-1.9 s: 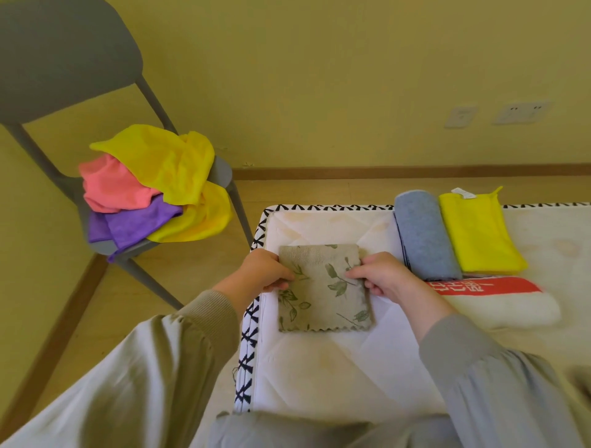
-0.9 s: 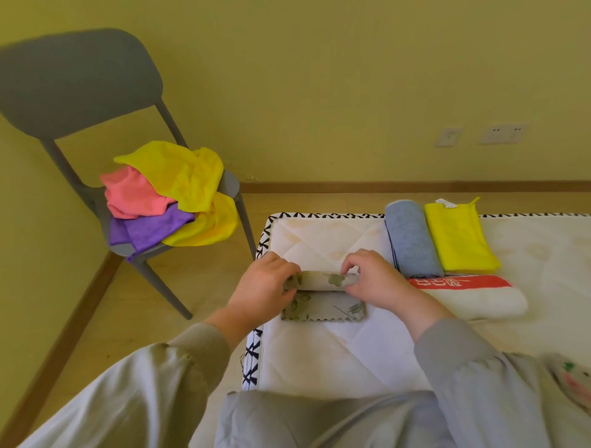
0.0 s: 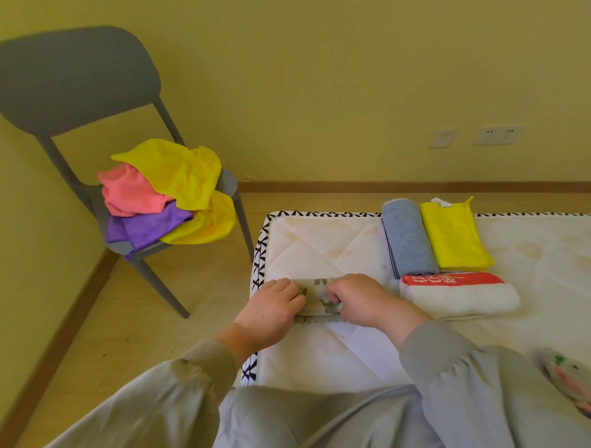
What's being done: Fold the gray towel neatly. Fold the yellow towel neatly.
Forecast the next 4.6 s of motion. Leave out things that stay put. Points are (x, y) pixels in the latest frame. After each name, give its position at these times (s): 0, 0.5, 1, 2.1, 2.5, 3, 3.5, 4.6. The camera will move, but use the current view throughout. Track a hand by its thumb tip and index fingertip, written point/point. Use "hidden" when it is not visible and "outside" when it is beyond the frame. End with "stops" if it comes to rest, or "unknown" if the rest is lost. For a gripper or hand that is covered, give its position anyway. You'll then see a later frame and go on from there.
gray leaf-print towel: (317, 298) (315, 298) (321, 301) (405, 233) (466, 226) (456, 229) (450, 233) (451, 232)
left hand: (287, 308)/(293, 308) (303, 300)/(300, 289) (305, 301)/(293, 270) (348, 244)/(340, 227) (382, 276)/(372, 246) (388, 276)/(374, 247) (388, 278)/(379, 250) (245, 243)/(236, 210)
right hand: (348, 303)/(338, 303) (321, 290)/(320, 269) (328, 300)/(335, 277) (396, 226)/(393, 225) (465, 221)/(463, 220) (467, 221)/(475, 205) (440, 226)/(447, 209) (271, 213)/(280, 190)

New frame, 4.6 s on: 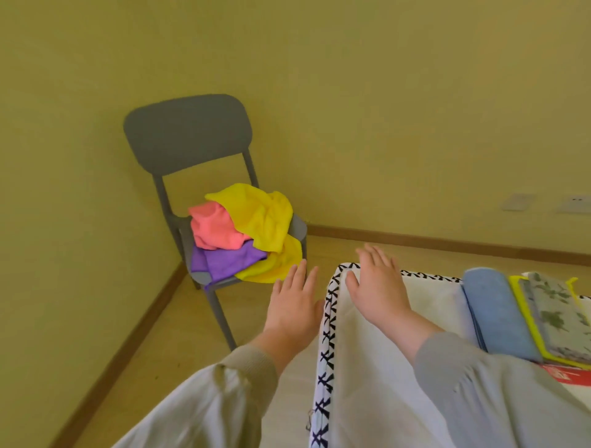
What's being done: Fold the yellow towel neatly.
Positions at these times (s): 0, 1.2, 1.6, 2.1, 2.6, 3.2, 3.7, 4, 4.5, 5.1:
yellow towel: (257, 213) (245, 200) (260, 210) (290, 239) (288, 242) (209, 274) (107, 314) (74, 356) (130, 298) (108, 276)
left hand: (322, 293)/(315, 260) (247, 260)/(239, 240) (251, 222)/(233, 197) (245, 159)/(263, 158) outside unknown
right hand: (349, 266)/(357, 245) (275, 205)/(276, 212) (265, 186)/(269, 191) (278, 150)/(277, 167) (308, 17)/(292, 29) unknown

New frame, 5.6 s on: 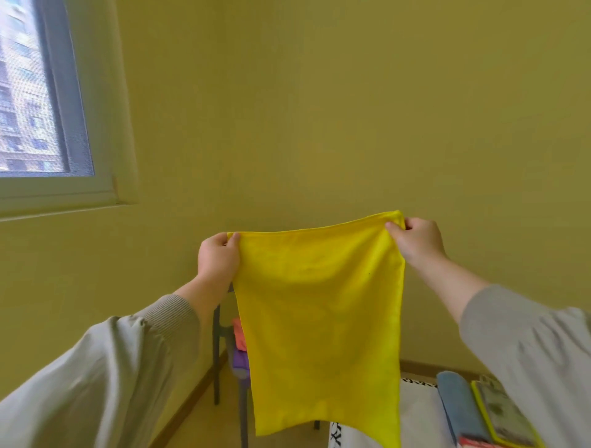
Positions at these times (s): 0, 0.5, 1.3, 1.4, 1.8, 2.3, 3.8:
yellow towel: (323, 323) (372, 373) (381, 345) (383, 360) (385, 401) (382, 423) (379, 443)
left hand: (233, 230)/(241, 245) (301, 271)/(300, 286) (316, 271)/(323, 280) (317, 273)/(323, 284) (328, 312)/(327, 319) (322, 362)/(328, 368) outside
right hand: (387, 223)/(391, 239) (439, 286)/(457, 298) (439, 287)/(442, 287) (439, 296)/(439, 296) (432, 326)/(436, 334) (441, 387)/(430, 394) outside

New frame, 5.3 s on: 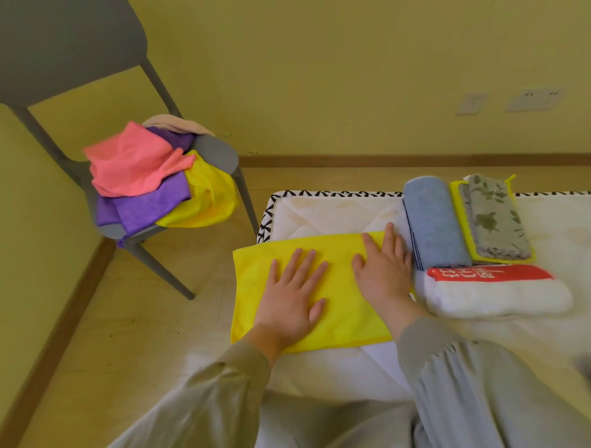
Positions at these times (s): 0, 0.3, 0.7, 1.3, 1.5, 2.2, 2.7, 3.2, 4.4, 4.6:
yellow towel: (331, 291) (330, 291) (331, 290) (331, 287) (325, 290) (244, 336) (102, 370) outside outside outside
left hand: (325, 297)/(323, 262) (325, 294)/(320, 255) (325, 293)/(320, 254) (326, 291)/(320, 256) (313, 281)/(312, 255) (180, 137)/(184, 139) unknown
right hand: (357, 253)/(368, 228) (352, 252)/(387, 220) (362, 239)/(390, 216) (363, 238)/(376, 247) (346, 235)/(364, 250) (197, 190)/(251, 200) unknown

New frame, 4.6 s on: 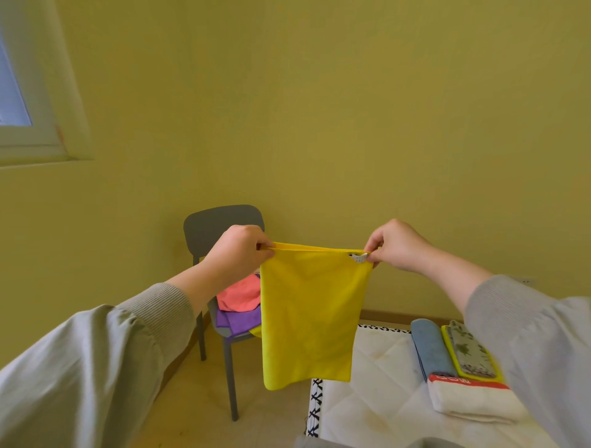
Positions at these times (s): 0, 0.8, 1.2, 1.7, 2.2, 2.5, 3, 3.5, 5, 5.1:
yellow towel: (312, 314) (326, 300) (320, 314) (306, 306) (315, 313) (330, 306) (369, 363) (356, 365) (360, 367) (361, 369)
left hand: (271, 246)/(272, 243) (273, 236)/(275, 241) (270, 238)/(278, 228) (268, 231)/(274, 229) (275, 243)/(280, 238) (286, 243)/(289, 251) (319, 279)/(318, 286) (325, 312)/(326, 314) (327, 381)/(335, 378) (327, 378)/(334, 379)
right hand: (372, 259)/(367, 260) (369, 239)/(371, 233) (367, 250)/(356, 240) (360, 256)/(362, 259) (367, 252)/(361, 249) (371, 247)/(373, 250) (389, 287)/(392, 292) (387, 319)/(385, 318) (401, 385)/(394, 386) (400, 391)/(398, 395)

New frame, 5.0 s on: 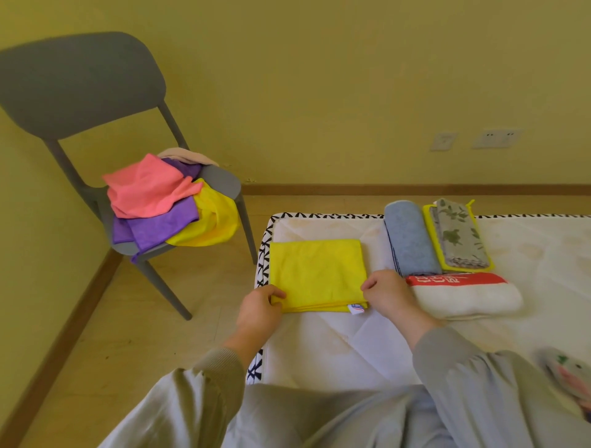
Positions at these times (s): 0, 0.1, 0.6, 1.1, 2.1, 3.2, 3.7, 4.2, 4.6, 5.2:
yellow towel: (318, 275) (318, 277) (319, 278) (320, 278) (325, 274) (315, 284) (318, 285) (318, 286) (317, 272) (319, 292)
left hand: (274, 300)/(285, 294) (273, 297)/(283, 295) (311, 290)/(304, 262) (311, 266)/(306, 241) (306, 270)/(296, 244) (286, 235)/(291, 233) (284, 250)/(278, 264) (278, 260)/(278, 251) (285, 252)/(288, 244) (278, 302)/(278, 288)
right hand: (370, 290)/(360, 291) (368, 296)/(364, 298) (331, 282)/(338, 259) (331, 266)/(333, 244) (342, 253)/(346, 253) (357, 252)/(360, 250) (341, 246)/(357, 251) (344, 256)/(339, 252) (344, 254)/(339, 246) (351, 287)/(350, 286)

